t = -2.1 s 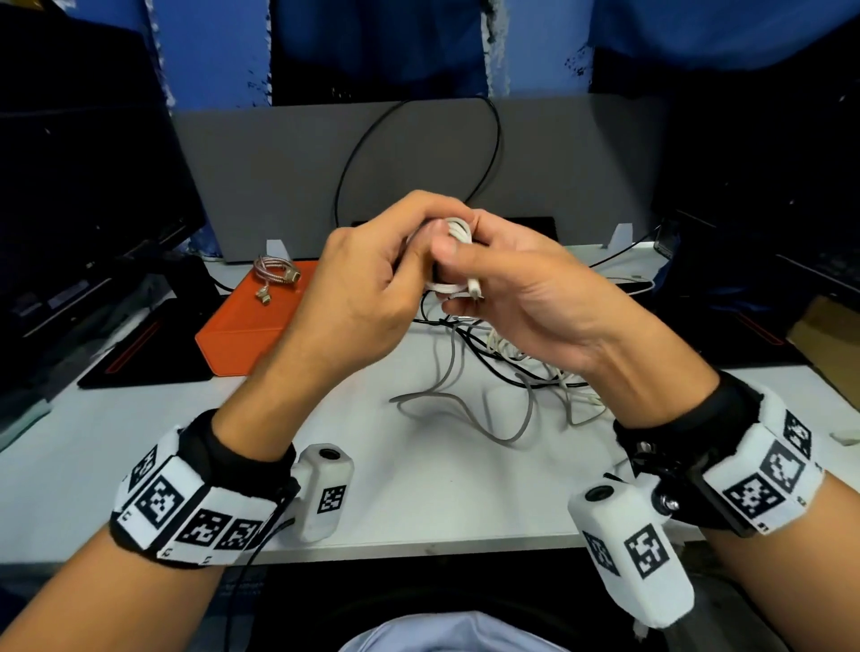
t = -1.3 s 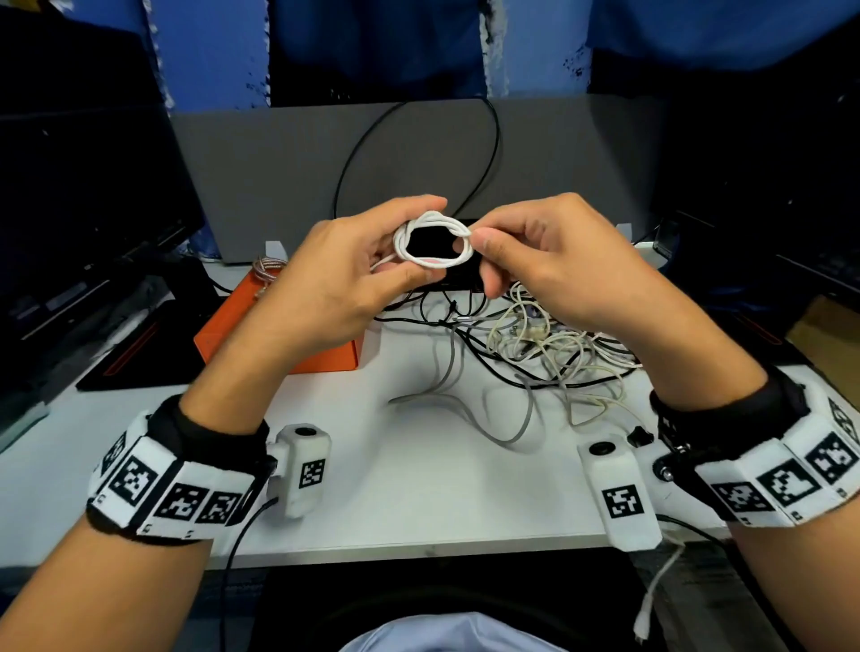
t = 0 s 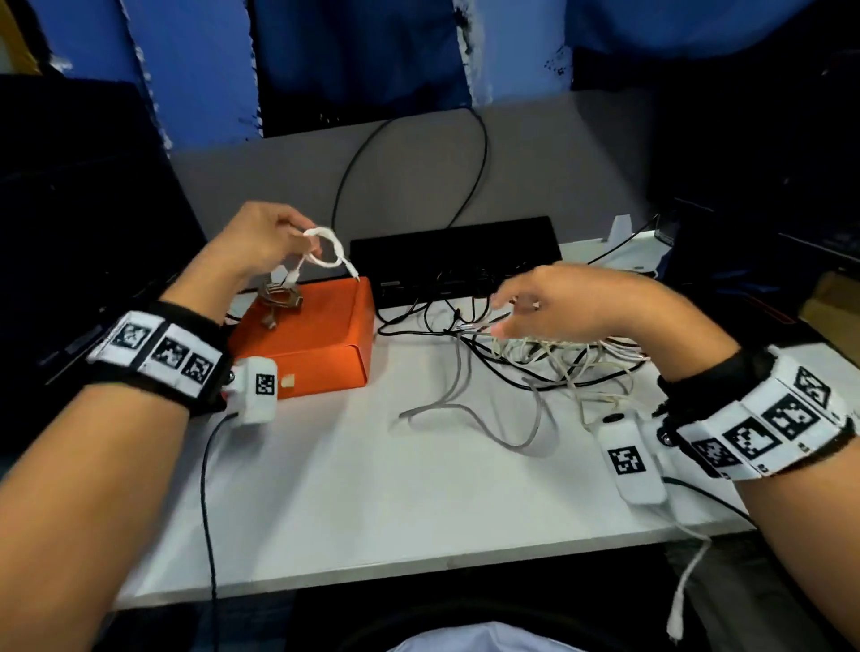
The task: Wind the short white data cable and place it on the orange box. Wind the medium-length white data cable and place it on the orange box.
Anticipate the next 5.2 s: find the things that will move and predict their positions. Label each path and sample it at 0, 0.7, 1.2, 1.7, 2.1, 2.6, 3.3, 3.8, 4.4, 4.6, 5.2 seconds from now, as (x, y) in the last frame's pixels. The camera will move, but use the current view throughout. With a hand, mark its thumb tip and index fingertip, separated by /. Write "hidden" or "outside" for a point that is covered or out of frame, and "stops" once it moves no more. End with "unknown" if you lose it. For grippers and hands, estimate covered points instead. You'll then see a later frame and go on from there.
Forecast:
short white data cable: (322, 250) (311, 297) stops
medium-length white data cable: (578, 370) (578, 370) (558, 345) (595, 356) (559, 352) (466, 331) (523, 294) (543, 244) (468, 262) (490, 215) (449, 250)
left hand: (316, 248)/(317, 239) (325, 283)/(320, 288) (509, 301)/(493, 319) (576, 409)/(572, 362) (526, 339)/(517, 344) (453, 300)/(452, 310) (484, 210)/(490, 199) (453, 281)/(464, 308) (445, 268)/(462, 301) (440, 269)/(456, 297) (419, 247)/(447, 258)
right hand: (486, 329)/(489, 311) (510, 364)/(517, 368) (516, 264)/(495, 259) (520, 298)/(512, 303) (523, 300)/(514, 306) (501, 346)/(484, 329) (484, 237)/(481, 246) (577, 183)/(590, 204) (470, 257)/(472, 276) (561, 150)/(546, 177) (461, 257)/(437, 275)

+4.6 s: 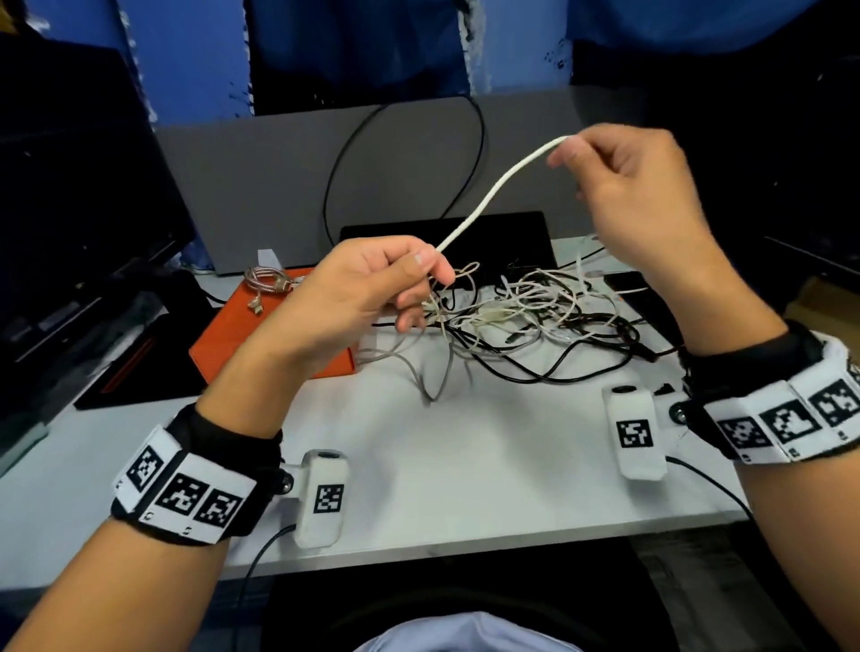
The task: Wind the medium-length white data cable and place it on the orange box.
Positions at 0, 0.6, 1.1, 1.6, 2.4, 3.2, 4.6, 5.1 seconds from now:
medium-length white data cable: (490, 195) (445, 224) (440, 268) (436, 284) (417, 263) (444, 286) (433, 254) (438, 277)
left hand: (434, 255)/(449, 285) (413, 232)/(441, 244) (434, 250)/(465, 257) (432, 264)/(471, 295) (414, 231)/(435, 234) (436, 249)/(489, 287) (422, 236)/(440, 277) (432, 246)/(467, 295)
right hand: (561, 140)/(544, 167) (455, 244)/(431, 262) (445, 243)/(463, 268) (442, 249)/(470, 295) (443, 317)/(467, 333) (445, 228)/(467, 276) (435, 236)/(460, 242) (449, 226)/(476, 276)

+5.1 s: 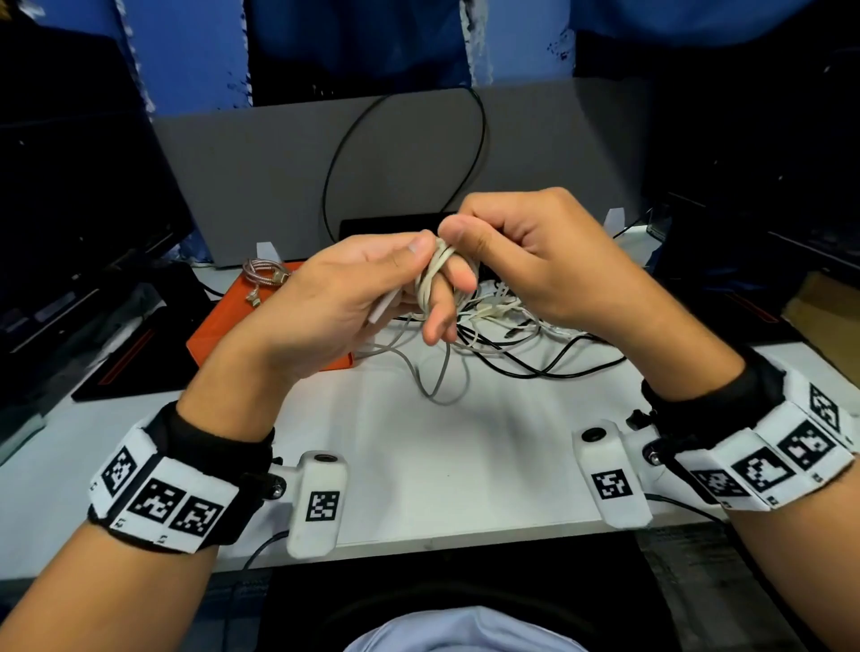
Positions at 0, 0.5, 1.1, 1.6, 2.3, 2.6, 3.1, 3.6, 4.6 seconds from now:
medium-length white data cable: (435, 269) (438, 267) (415, 232) (433, 238) (389, 216) (426, 239) (456, 255) (450, 264) (420, 198)
left hand: (429, 237)/(465, 287) (420, 222)/(456, 268) (422, 241)/(427, 251) (418, 227)/(445, 254) (383, 198)/(409, 211) (425, 232)/(437, 268) (432, 226)/(456, 270) (428, 233)/(450, 279) (403, 195)/(430, 225)
right hand: (447, 217)/(474, 269) (444, 208)/(459, 255) (426, 284)/(445, 302) (455, 196)/(432, 217) (408, 315)/(456, 335) (424, 259)/(443, 283) (464, 180)/(463, 255) (439, 190)/(444, 260) (444, 225)/(437, 287)

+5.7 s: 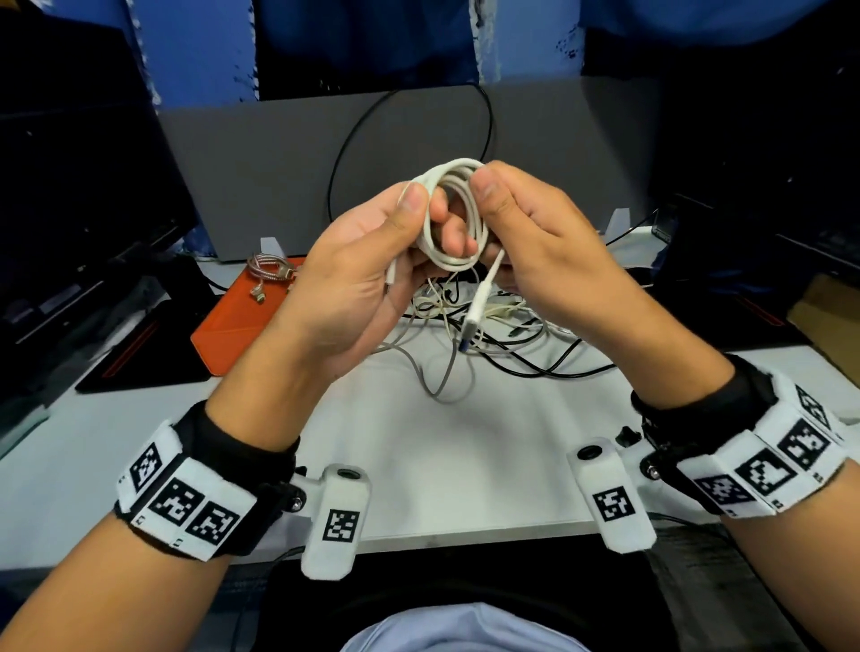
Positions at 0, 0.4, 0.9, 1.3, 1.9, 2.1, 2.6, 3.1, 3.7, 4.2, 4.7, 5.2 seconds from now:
medium-length white data cable: (451, 214) (472, 224) (462, 226) (467, 238) (459, 236) (461, 225) (458, 242) (449, 252) (439, 264) (458, 263) (426, 241) (438, 232)
left hand: (418, 198)/(448, 228) (444, 217)/(472, 256) (447, 226)/(451, 254) (461, 244)/(459, 262) (428, 238)/(439, 239) (436, 234)/(441, 227) (436, 235)/(426, 230) (433, 230)/(411, 228) (432, 266)/(445, 233) (439, 205)/(438, 236) (406, 185)/(403, 217) (409, 178)/(421, 214)
right hand: (477, 176)/(457, 231) (482, 162)/(489, 240) (471, 170)/(466, 235) (469, 191)/(475, 246) (456, 205)/(477, 239) (467, 192)/(478, 240) (457, 205)/(476, 256) (446, 215)/(465, 263) (429, 218)/(446, 277) (441, 216)/(436, 275) (457, 265)/(468, 282) (461, 207)/(453, 225)

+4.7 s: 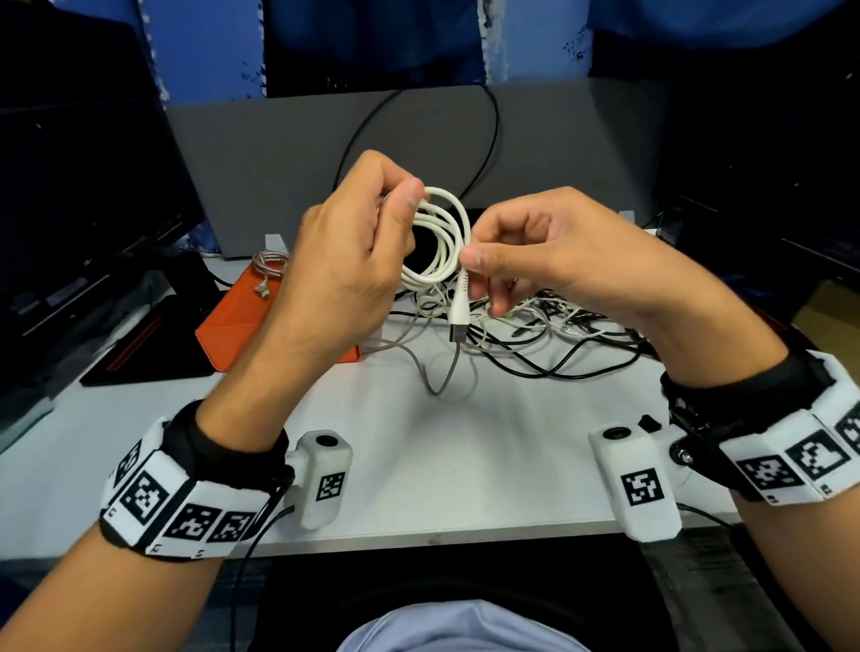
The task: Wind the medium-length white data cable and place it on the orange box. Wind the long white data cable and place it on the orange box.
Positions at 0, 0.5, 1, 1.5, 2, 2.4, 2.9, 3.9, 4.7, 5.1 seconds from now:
medium-length white data cable: (433, 239) (444, 231) (437, 222) (408, 218) (426, 239) (454, 223) (444, 191) (314, 183) (346, 254) (343, 254)
left hand: (415, 184)/(411, 215) (417, 176)/(428, 212) (407, 159)/(415, 197) (378, 150)/(393, 191) (420, 293)/(442, 216) (446, 257)/(447, 251) (448, 212)/(424, 292) (306, 185)/(304, 190) (334, 252)/(328, 257) (328, 252)/(325, 247)
right hand: (463, 263)/(474, 280) (468, 206)/(460, 224) (450, 212)/(422, 242) (442, 270)/(400, 253) (488, 239)/(459, 250) (509, 221)/(481, 239) (489, 202)/(480, 220) (457, 282)/(460, 300) (474, 330)/(482, 340) (476, 328)/(483, 340)

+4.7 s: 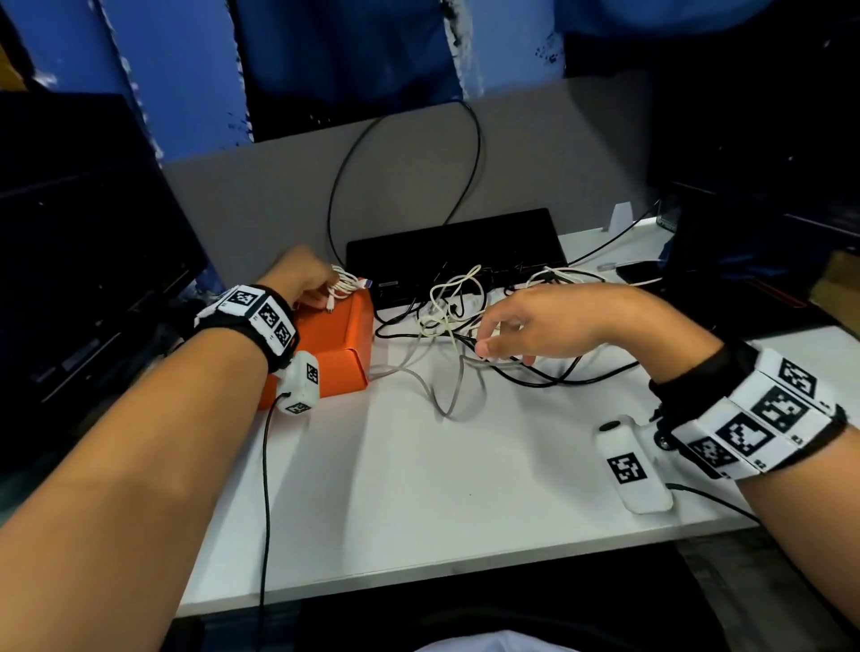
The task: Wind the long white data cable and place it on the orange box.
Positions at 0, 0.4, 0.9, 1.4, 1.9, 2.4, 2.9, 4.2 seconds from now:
long white data cable: (524, 289) (524, 289) (526, 303) (511, 317) (514, 293) (495, 205) (508, 191) (465, 151)
left hand: (333, 283)/(328, 289) (327, 284)/(324, 279) (488, 364)/(472, 361) (432, 322)/(418, 331) (495, 282)/(491, 294) (370, 15)/(379, 60) outside/(317, 3) (334, 70)/(369, 130)
right hand: (473, 349)/(484, 357) (475, 347)/(485, 356) (511, 354)/(509, 365) (521, 341)/(515, 315) (521, 321)/(519, 291) (547, 294)/(560, 275) (572, 179)/(560, 235) (619, 144)/(632, 105)

